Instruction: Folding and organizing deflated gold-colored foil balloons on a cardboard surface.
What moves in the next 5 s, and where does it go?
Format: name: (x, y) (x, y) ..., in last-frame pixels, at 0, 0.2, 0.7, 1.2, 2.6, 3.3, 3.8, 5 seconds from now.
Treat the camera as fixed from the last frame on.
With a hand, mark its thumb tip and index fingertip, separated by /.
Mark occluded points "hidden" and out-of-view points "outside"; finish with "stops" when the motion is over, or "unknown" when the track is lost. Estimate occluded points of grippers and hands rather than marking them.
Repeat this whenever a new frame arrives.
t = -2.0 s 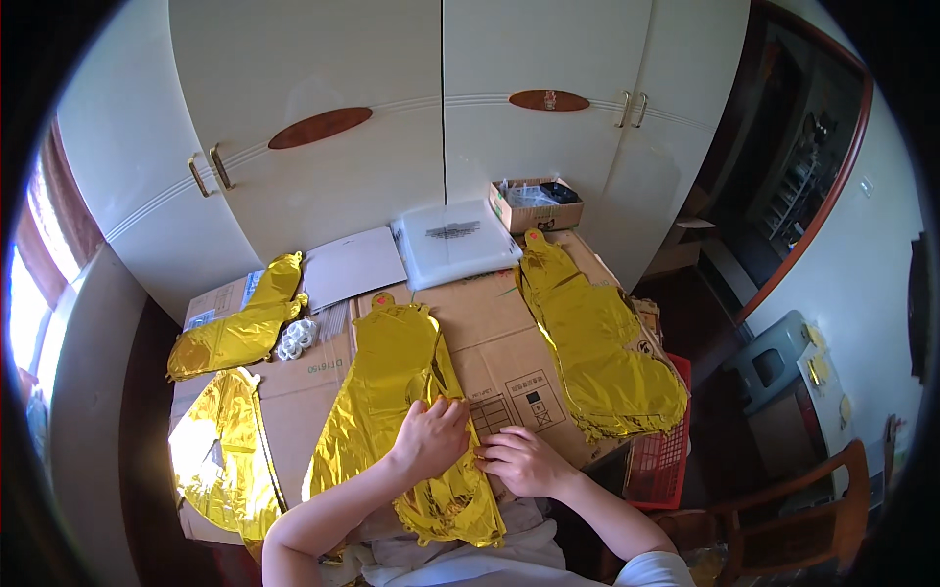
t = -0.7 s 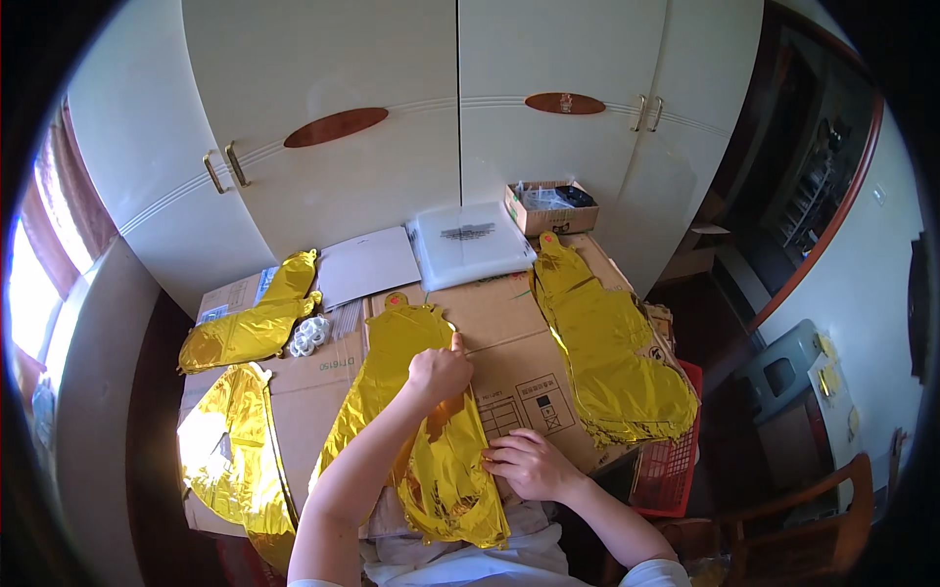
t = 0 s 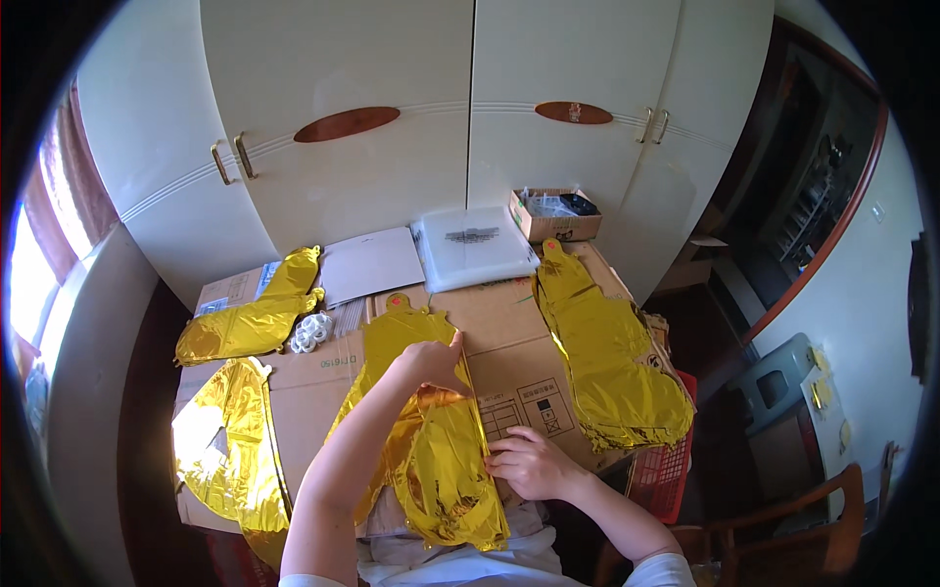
left hand: (468, 399)/(453, 331) (468, 410)/(453, 332) (469, 410)/(456, 331) (470, 412)/(458, 331) (479, 397)/(459, 328) (435, 368)/(421, 332) (398, 469)/(379, 420) (417, 453)/(400, 412)
right hand: (505, 471)/(491, 470) (506, 459)/(488, 459) (501, 375)/(472, 374) (503, 405)/(477, 410) (519, 467)/(493, 465) (528, 457)/(499, 457) (473, 398)/(474, 366) (464, 418)/(465, 380)

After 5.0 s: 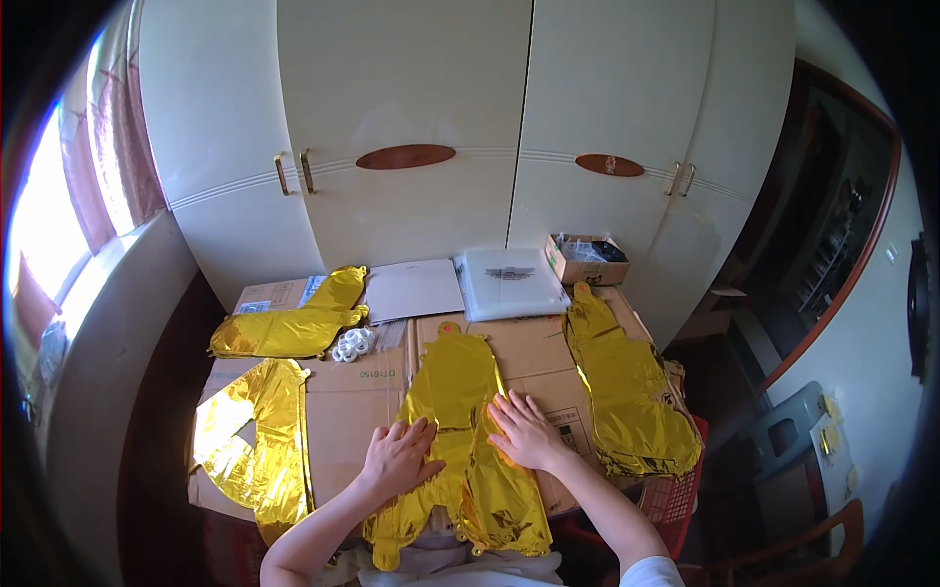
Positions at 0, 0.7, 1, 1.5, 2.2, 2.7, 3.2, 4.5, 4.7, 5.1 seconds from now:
left hand: (442, 466)/(431, 426) (437, 455)/(424, 426) (437, 447)/(425, 417) (436, 441)/(438, 415) (422, 436)/(410, 405) (374, 516)/(344, 510) (376, 521)/(362, 513) (431, 443)/(419, 402) (432, 435)/(419, 393) (444, 438)/(433, 392)
right hand: (489, 438)/(493, 404) (489, 439)/(493, 405) (489, 438)/(493, 404) (510, 525)/(502, 495) (513, 525)/(505, 499) (453, 465)/(447, 417) unknown

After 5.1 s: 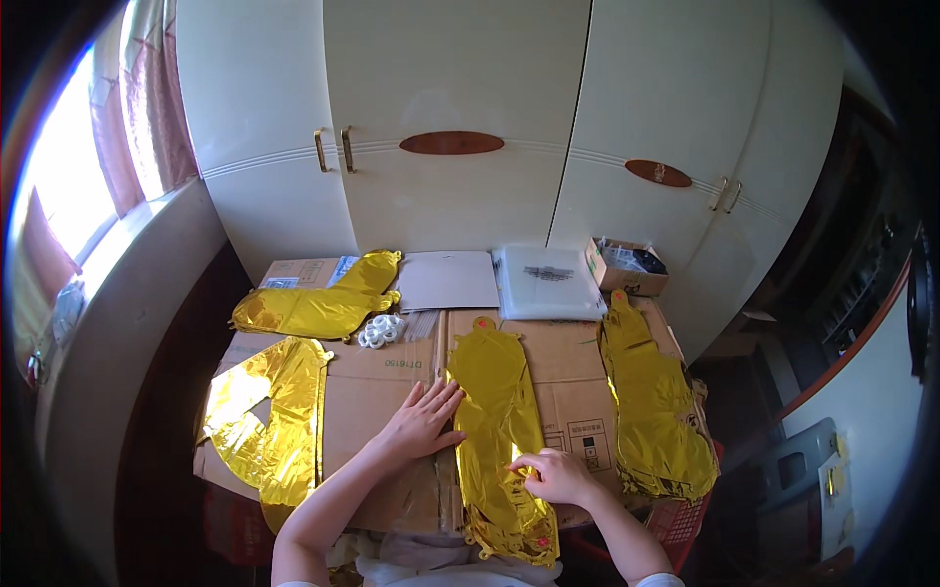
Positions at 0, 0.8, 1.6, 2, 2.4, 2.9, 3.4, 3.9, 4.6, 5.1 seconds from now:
left hand: (464, 436)/(459, 388) (472, 438)/(467, 394) (472, 461)/(469, 393) (471, 460)/(468, 393) (469, 457)/(469, 404) (471, 461)/(468, 403) (476, 451)/(468, 392) stops
right hand: (530, 478)/(513, 468) (537, 478)/(532, 477) (490, 506)/(475, 482) (490, 515)/(470, 498) (487, 515)/(465, 499) (486, 520)/(459, 508) (485, 519)/(466, 493) (512, 451)/(507, 420) unknown

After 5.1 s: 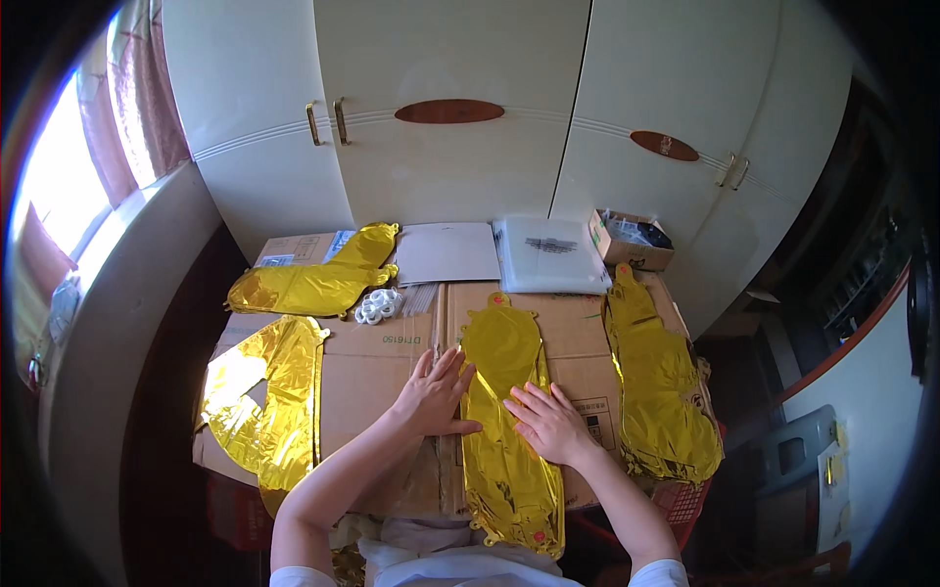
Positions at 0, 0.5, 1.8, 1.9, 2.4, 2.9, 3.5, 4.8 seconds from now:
left hand: (479, 428)/(468, 363) (483, 426)/(471, 361) (476, 448)/(471, 380) (475, 455)/(472, 381) (472, 487)/(482, 405) (489, 450)/(471, 373) (472, 419)/(455, 335) (472, 420)/(456, 333)
right hand: (517, 426)/(509, 400) (498, 444)/(490, 409) (495, 454)/(484, 419) (494, 454)/(484, 419) (495, 454)/(486, 418) (496, 455)/(486, 422) (495, 455)/(486, 418) (486, 504)/(463, 489)

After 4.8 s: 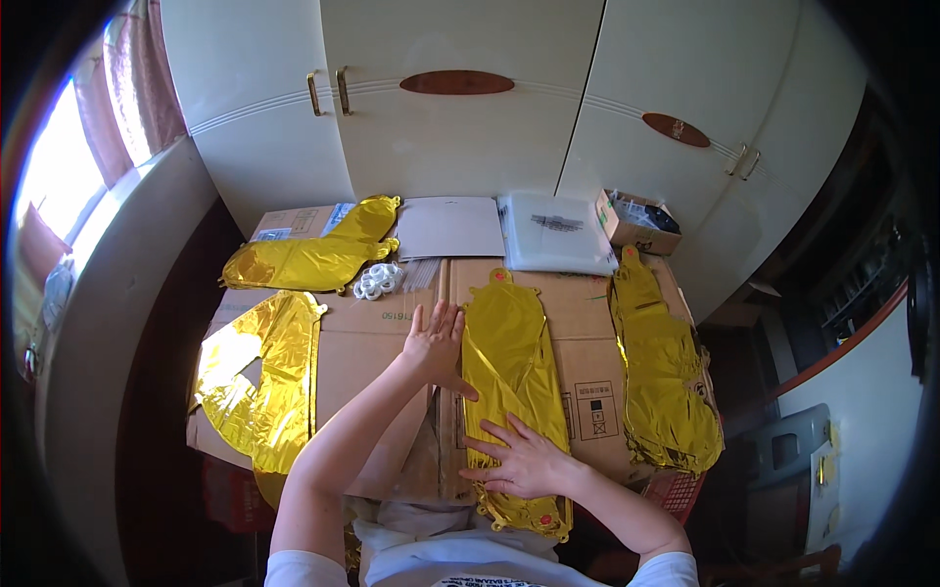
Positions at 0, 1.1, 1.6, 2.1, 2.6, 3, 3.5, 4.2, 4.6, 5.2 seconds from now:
left hand: (472, 400)/(457, 311) (465, 344)/(464, 302) (481, 474)/(497, 431) (472, 459)/(493, 431) (446, 497)/(456, 482) (461, 511)/(479, 492) (465, 515)/(476, 493) (466, 517)/(474, 494) (477, 512)/(481, 458) (452, 370)/(454, 338)
right hand: (485, 488)/(462, 473) (495, 470)/(476, 439) (569, 456)/(561, 434) (568, 470)/(561, 441) (581, 472)/(579, 457) (573, 490)/(574, 478) (571, 501)/(572, 489) (576, 497)/(575, 484) (560, 462)/(549, 435) (570, 440)/(563, 417)

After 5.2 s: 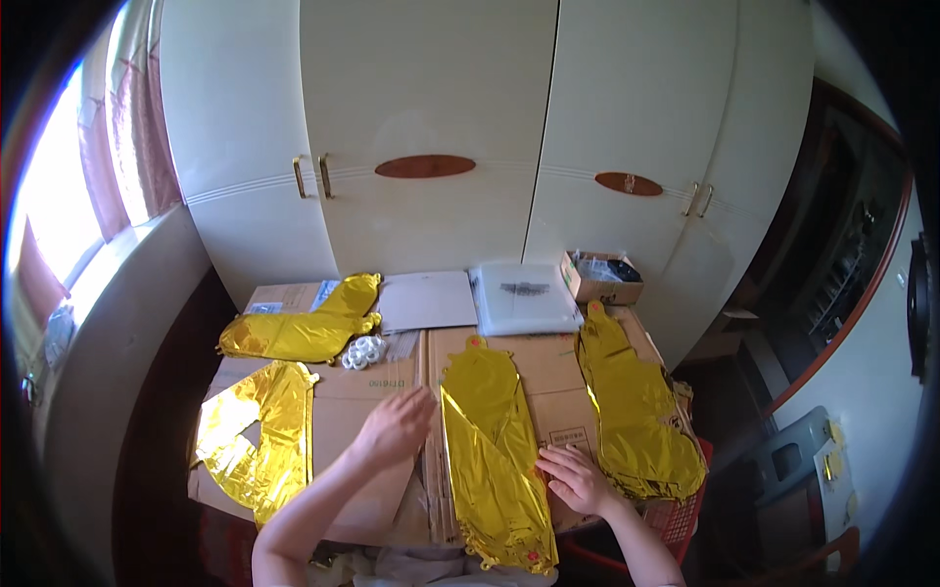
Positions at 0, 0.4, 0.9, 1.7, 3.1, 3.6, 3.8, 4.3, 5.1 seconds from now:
gold foil letter balloon stack: (489, 446) (491, 439) (491, 439) (491, 439) (497, 505) (497, 506) (498, 507) (499, 508) (494, 459)
printed FALL card with white back: (426, 299) (423, 298) (446, 263) (486, 430) (493, 450) stops
left hand: (432, 429)/(432, 401) (431, 326)/(428, 314) (411, 261)/(413, 254) (490, 407)/(486, 381) (496, 490)/(518, 474) (495, 488)/(507, 471) (483, 491)/(494, 478) (455, 531)/(465, 511) (458, 497)/(447, 494)
right hand: (549, 483)/(539, 462) (554, 472)/(550, 451) (554, 472)/(552, 452) (555, 533)/(517, 505) (541, 523)/(522, 513) (543, 507)/(526, 502) (545, 504)/(529, 500) (540, 505)/(528, 497) (528, 483)/(546, 476)

